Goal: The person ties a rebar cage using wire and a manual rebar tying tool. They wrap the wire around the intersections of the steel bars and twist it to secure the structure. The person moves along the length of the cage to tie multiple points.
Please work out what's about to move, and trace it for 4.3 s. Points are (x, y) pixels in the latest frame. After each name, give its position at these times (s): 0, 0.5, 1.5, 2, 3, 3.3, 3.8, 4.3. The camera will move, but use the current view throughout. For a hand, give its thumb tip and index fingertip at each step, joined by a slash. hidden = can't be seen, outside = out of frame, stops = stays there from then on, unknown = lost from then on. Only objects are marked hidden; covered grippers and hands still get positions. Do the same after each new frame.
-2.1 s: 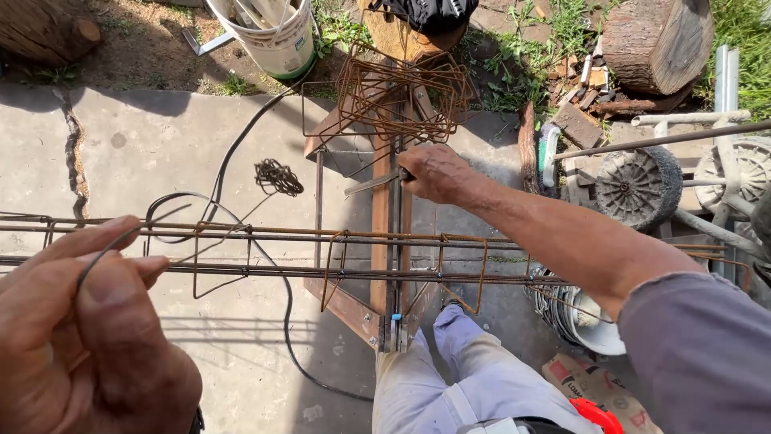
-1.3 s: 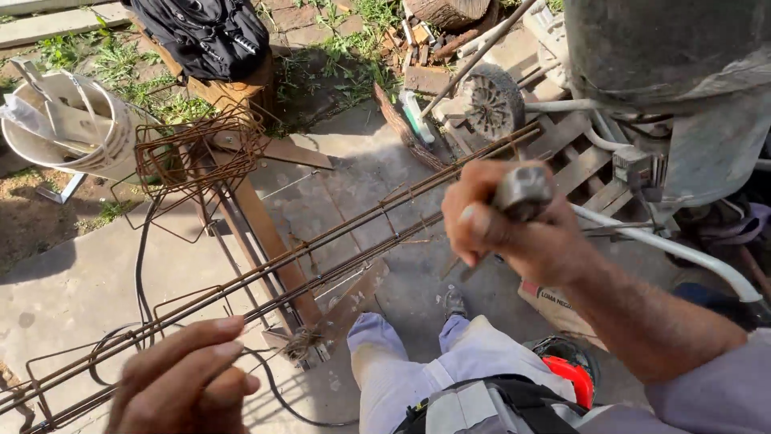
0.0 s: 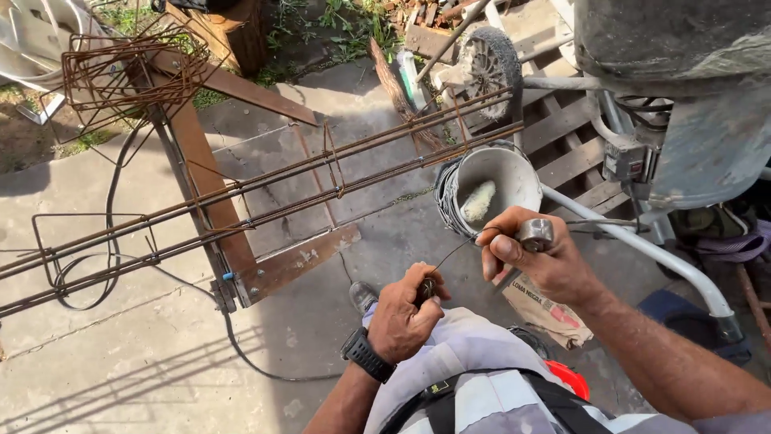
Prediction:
steel tying pincers: (525, 245) (510, 274) (555, 231) (463, 137) (489, 121) (512, 100) (532, 98) (542, 96)
bundle of tie wire: (426, 289) (367, 324) (344, 298) (399, 239) (395, 183) (418, 193) (429, 188) (442, 190)
rusty rectangular stirrup: (422, 130) (422, 130) (422, 130) (447, 124) (446, 121) (453, 113) stops
left hand: (430, 303)/(441, 292) (387, 329)/(360, 331) (367, 295)/(356, 295) (415, 232)/(417, 236) (406, 164)/(409, 170) (403, 150)/(407, 157) (410, 143)/(412, 150) (426, 144)/(427, 154)
right hand: (494, 244)/(483, 242) (476, 306)/(454, 295) (525, 199)/(518, 199) (452, 147)/(447, 140) (451, 133)/(458, 137) (466, 119)/(470, 123) (467, 122)/(470, 116) (474, 115)/(486, 117)

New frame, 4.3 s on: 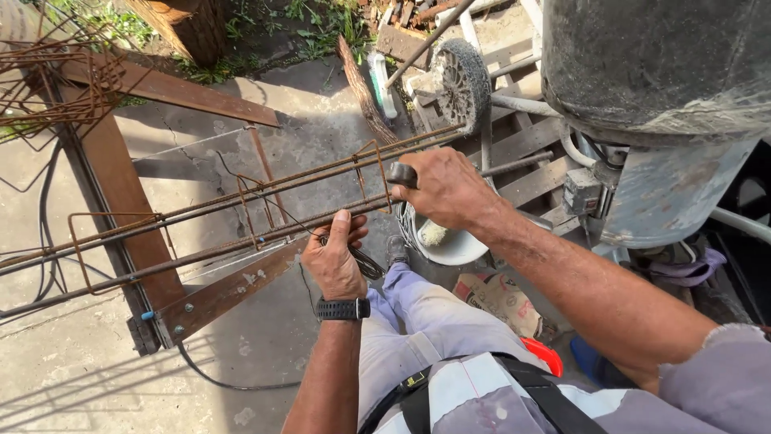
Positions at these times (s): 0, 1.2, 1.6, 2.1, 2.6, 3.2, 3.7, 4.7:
steel tying pincers: (464, 172) (493, 199) (492, 236) (463, 204) (424, 197) hidden hidden hidden
bundle of tie wire: (361, 259) (349, 268) (351, 267) (351, 266) (353, 262) (352, 272) (354, 273) (345, 293)
left hand: (346, 209)/(348, 218) (332, 215)/(331, 223) (333, 216)/(331, 224) (336, 212)/(333, 224) (332, 210)/(330, 218) (334, 217)/(331, 226) (333, 219)/(331, 227) (322, 243)/(352, 262)
right hand: (393, 187)/(406, 189) (445, 182)/(454, 189) (479, 232)/(481, 226) (481, 184)/(482, 189) (403, 198)/(413, 188) (380, 197)/(381, 204) (375, 200)/(384, 208) (378, 207)/(381, 220)

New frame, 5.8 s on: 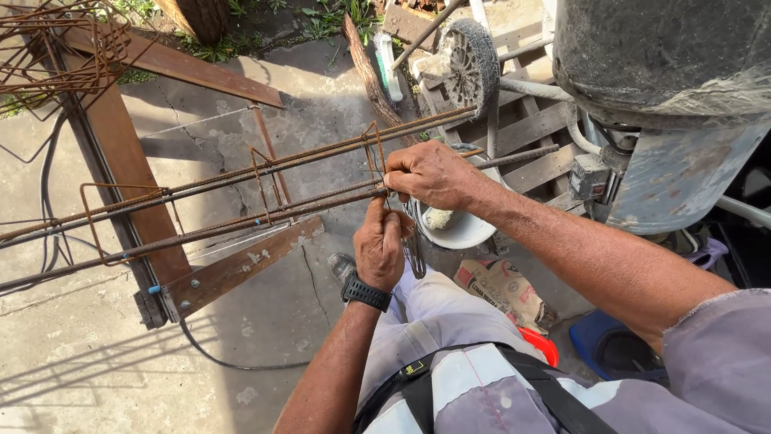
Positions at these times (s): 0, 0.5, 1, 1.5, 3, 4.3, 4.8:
bundle of tie wire: (412, 247) (403, 219) (401, 221) hidden (353, 264) (341, 267) (342, 273)
left hand: (391, 216)/(390, 188) (387, 196)/(396, 197) (387, 195)/(398, 200) (388, 194)/(397, 198) (390, 195)/(390, 190) (403, 191)/(392, 186) (401, 188)/(393, 186)
right hand: (387, 176)/(394, 188) (388, 176)/(393, 187) (386, 175)/(391, 179) (389, 170)/(391, 163) (395, 223)/(399, 220) (401, 197)/(393, 192) (392, 191)/(401, 196)

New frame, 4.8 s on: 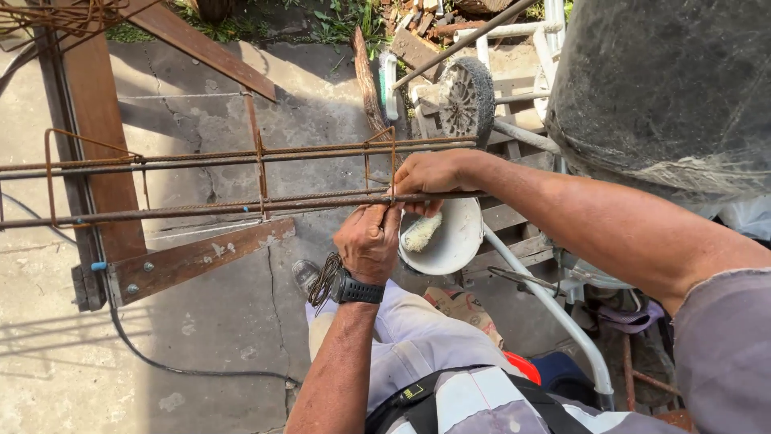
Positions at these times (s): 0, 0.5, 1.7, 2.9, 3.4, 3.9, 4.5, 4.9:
steel tying pincers: (406, 184) (406, 184) (406, 184) (406, 184) (412, 192) (548, 264) (439, 313) (431, 309)
bundle of tie wire: (325, 280) (328, 284) (361, 352) (381, 329) (375, 334) (366, 315) (359, 325) (358, 327)
left hand: (402, 202)/(394, 199) (396, 198)/(390, 201) (384, 219)/(390, 222) (403, 231)/(413, 227) (401, 237)/(416, 239) (401, 227)/(416, 233) (398, 235)/(411, 243) (396, 237)/(409, 245)
right hand: (393, 203)/(400, 210) (400, 163)/(400, 180) (382, 205)/(406, 199) (430, 241)/(435, 207) (404, 189)/(413, 183) (478, 277)/(466, 302) (432, 325)/(417, 302) (420, 319)/(408, 303)

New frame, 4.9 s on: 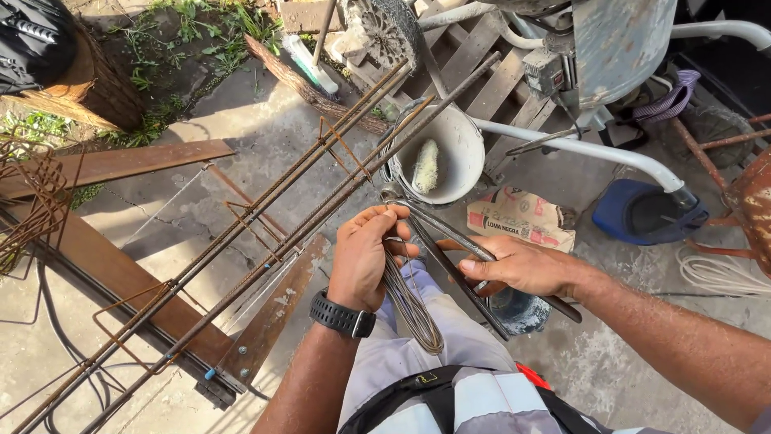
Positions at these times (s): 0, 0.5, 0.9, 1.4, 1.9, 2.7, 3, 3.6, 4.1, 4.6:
steel tying pincers: (458, 251) (436, 247) (435, 249) (408, 225) (436, 250) (423, 234) (421, 228) (427, 247) (423, 241) (433, 261)
bundle of tie wire: (411, 304) (411, 305) (401, 315) (435, 259) (448, 263) (427, 240) (426, 236) (452, 281) (450, 267) (456, 285)
left hand: (390, 215)/(406, 213) (391, 216)/(406, 215) (387, 224)/(402, 226) (450, 204)/(409, 216) (422, 190)/(421, 216) (350, 174)/(344, 179) (355, 178)/(353, 180) (457, 221)/(441, 243) (455, 231)/(430, 238) (456, 233)/(433, 240)
right hand: (453, 265)/(440, 256) (436, 261)/(414, 243) (434, 260)/(435, 285) (419, 269)/(440, 266) (464, 298)/(451, 262) (432, 290)/(438, 282) (431, 283)/(438, 278) (442, 322)/(448, 300) (444, 308)/(474, 313) (460, 331)/(465, 317)

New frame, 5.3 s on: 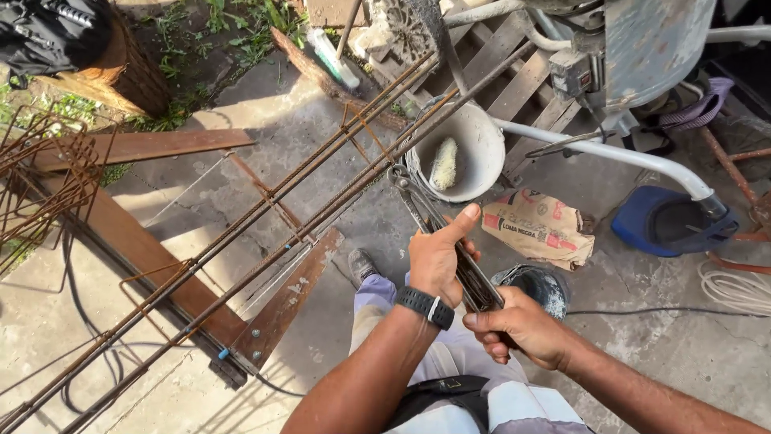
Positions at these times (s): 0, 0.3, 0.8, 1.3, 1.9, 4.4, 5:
steel tying pincers: (448, 247) (453, 251) (455, 239) (465, 232) (511, 253) hidden hidden
bundle of tie wire: (475, 283) (471, 279) (481, 269) (478, 263) (481, 270) hidden hidden
left hand: (475, 207)/(453, 228) (470, 214)/(450, 231) (479, 198)/(467, 227) (472, 203)/(458, 216) (458, 208)/(495, 250) (401, 330)/(374, 341) (370, 322)/(364, 325)
right hand: (463, 319)/(480, 315) (474, 329)/(490, 322) (477, 306)/(501, 291) (502, 275)/(514, 251) (530, 320)/(526, 307) (404, 313)/(412, 305) (410, 362)/(423, 359)

